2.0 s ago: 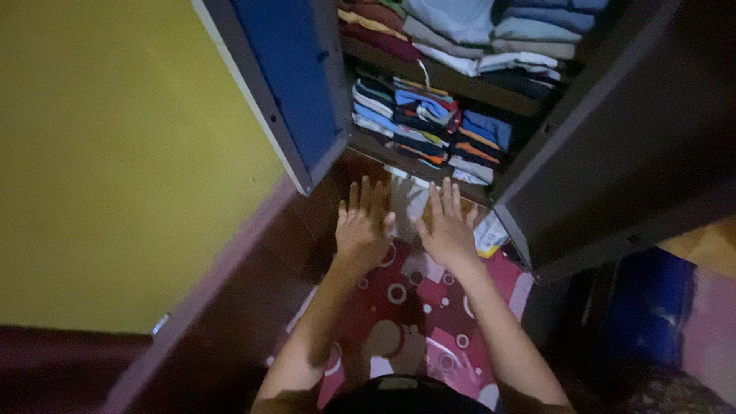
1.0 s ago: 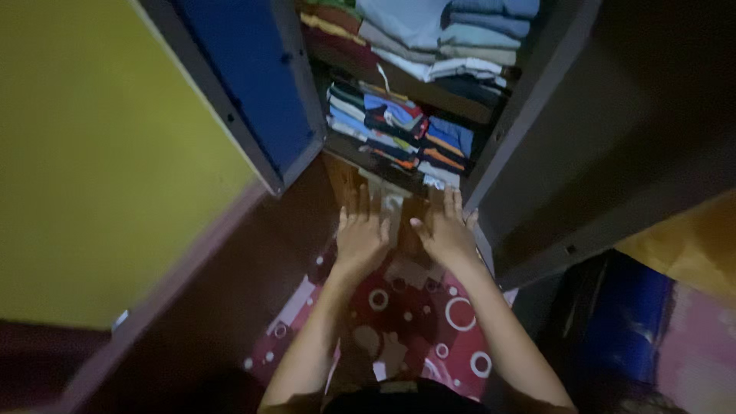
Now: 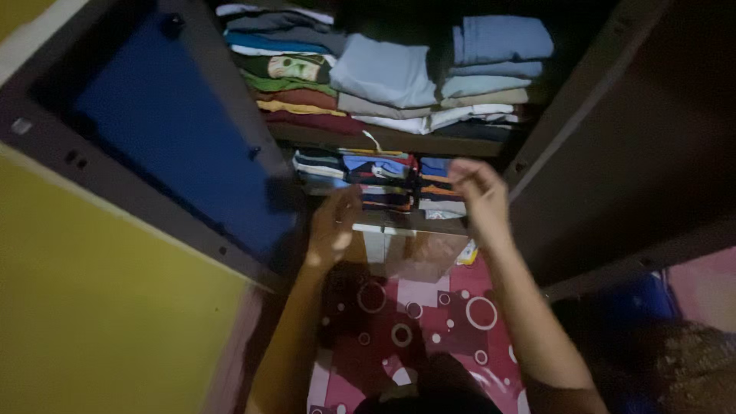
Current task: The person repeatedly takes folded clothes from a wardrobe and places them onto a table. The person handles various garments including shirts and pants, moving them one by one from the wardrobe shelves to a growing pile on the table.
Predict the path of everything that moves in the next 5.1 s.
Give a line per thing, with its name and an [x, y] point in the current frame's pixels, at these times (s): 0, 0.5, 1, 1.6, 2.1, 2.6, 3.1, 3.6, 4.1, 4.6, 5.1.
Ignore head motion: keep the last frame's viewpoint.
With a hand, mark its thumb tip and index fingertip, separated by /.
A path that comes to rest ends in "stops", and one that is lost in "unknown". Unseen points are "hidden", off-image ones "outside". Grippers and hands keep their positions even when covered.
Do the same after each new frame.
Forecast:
folded blue pants: [501, 45] [501, 45] [508, 65] [519, 61] [400, 159] outside outside outside outside outside outside
left hand: [355, 200]/[357, 188] [398, 113]/[419, 108] [469, 45]/[468, 61] [477, 60]/[477, 51] [344, 162]/[346, 131] [196, 391]/[182, 369] outside outside outside outside outside
right hand: [460, 181]/[455, 168] [545, 118]/[521, 107] [548, 105]/[532, 108] [588, 86]/[537, 76] [476, 115]/[431, 107] [265, 284]/[257, 303] outside outside outside outside outside

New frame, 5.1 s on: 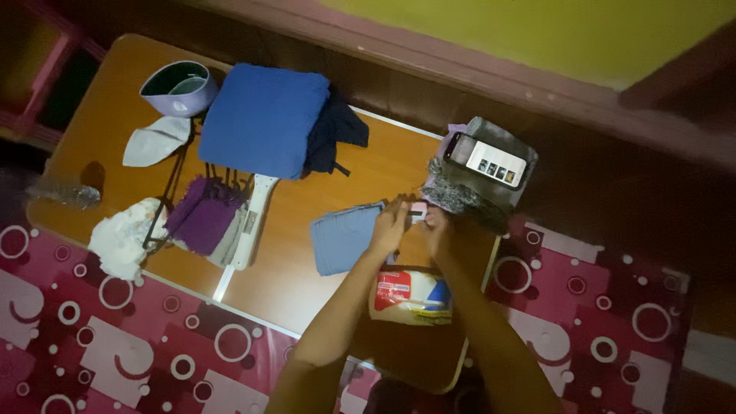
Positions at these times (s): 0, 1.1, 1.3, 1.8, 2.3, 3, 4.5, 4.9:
small pink digital timer: [416, 213] [403, 168] [405, 168] [405, 165] [432, 172] stops
left hand: [404, 203]/[406, 197] [393, 157]/[396, 145] [395, 159]/[397, 147] [396, 158]/[397, 146] [431, 172]/[415, 145] outside unknown
right hand: [417, 220]/[422, 210] [410, 193]/[419, 171] [409, 184]/[415, 169] [408, 179]/[412, 169] [476, 267]/[487, 248] outside unknown

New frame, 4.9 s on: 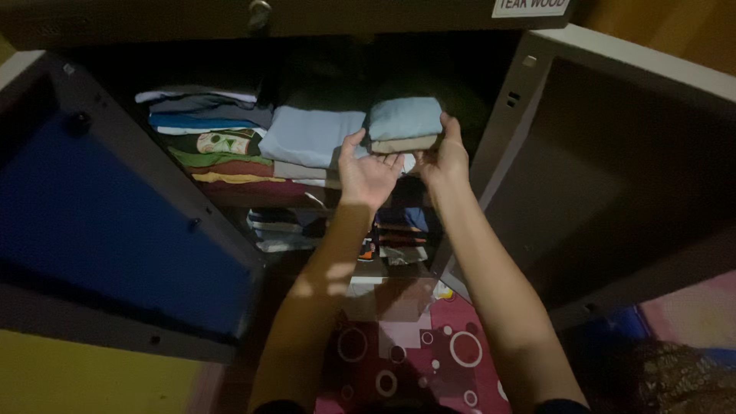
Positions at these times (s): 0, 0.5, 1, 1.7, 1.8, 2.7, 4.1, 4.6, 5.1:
folded mint and beige clothes: [405, 122] [418, 126] [303, 276] outside outside outside outside outside outside
left hand: [360, 132]/[388, 130] [364, 133]/[381, 118] [270, 299]/[262, 268] outside outside outside outside outside outside
right hand: [447, 112]/[432, 112] [443, 150]/[433, 143] [355, 214]/[331, 228] outside outside outside outside outside outside

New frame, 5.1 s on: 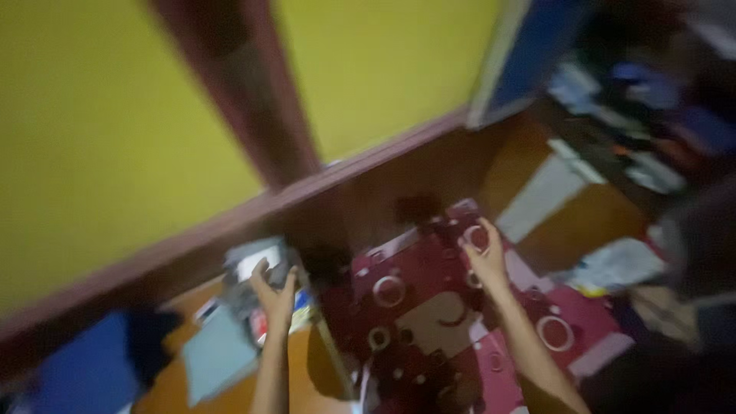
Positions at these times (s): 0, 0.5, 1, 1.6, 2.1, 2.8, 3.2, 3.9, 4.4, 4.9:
folded pale blue and taupe clothes: hidden outside outside outside outside outside outside outside [538, 130] [337, 297]
left hand: [296, 268]/[265, 259] [601, 160]/[594, 145] outside outside outside outside outside [694, 44]/[711, 54] [516, 155]/[494, 146] [314, 324]/[324, 316]
right hand: [462, 241]/[481, 220] outside outside outside outside outside outside outside [568, 109]/[542, 129] [355, 263]/[355, 272]

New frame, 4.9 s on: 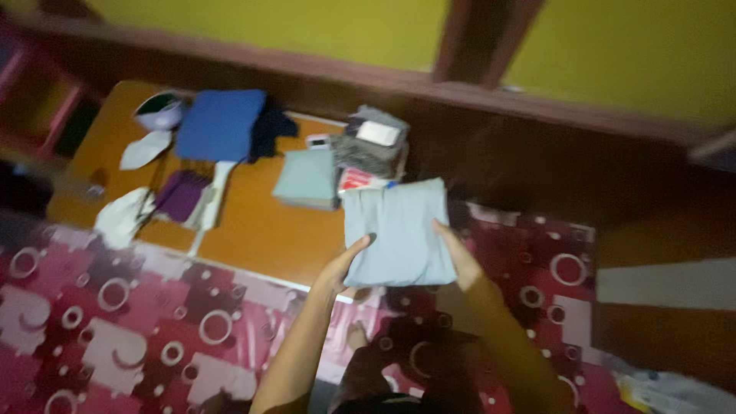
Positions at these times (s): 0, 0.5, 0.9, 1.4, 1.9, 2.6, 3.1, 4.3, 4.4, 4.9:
folded pale blue and taupe clothes: [398, 235] [286, 220] [284, 223] [287, 211] stops
left hand: [366, 237]/[377, 237] [265, 224]/[272, 225] [269, 230]/[270, 228] [274, 194]/[256, 183] [548, 159]/[556, 146] outside outside outside outside outside
right hand: [435, 223]/[428, 229] [313, 210]/[313, 213] [304, 213]/[307, 208] [360, 198]/[360, 191] [698, 237]/[678, 214] outside outside unknown

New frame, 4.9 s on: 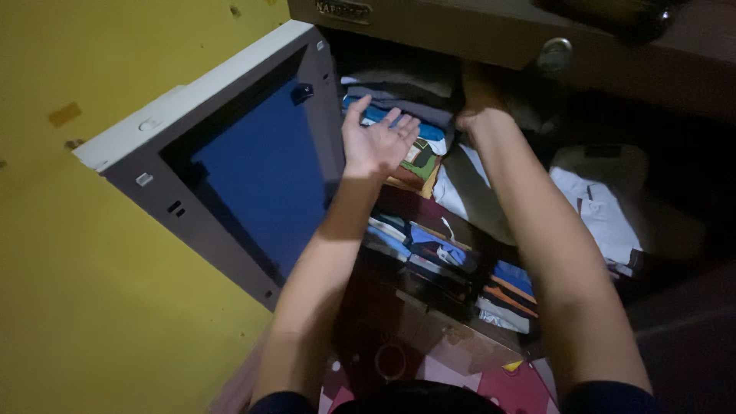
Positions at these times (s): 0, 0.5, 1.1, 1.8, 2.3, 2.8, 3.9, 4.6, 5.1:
folded dark grey and lavender clothes: [400, 93] [416, 106] [391, 207] outside outside outside outside outside hidden
left hand: [365, 99]/[403, 107] [342, 104]/[390, 83] [325, 217]/[375, 195] outside/[339, 410] outside outside outside outside unknown
right hand: [465, 54]/[450, 63] [489, 93]/[474, 92] [423, 252]/[435, 171] outside/[400, 366] outside outside outside outside outside

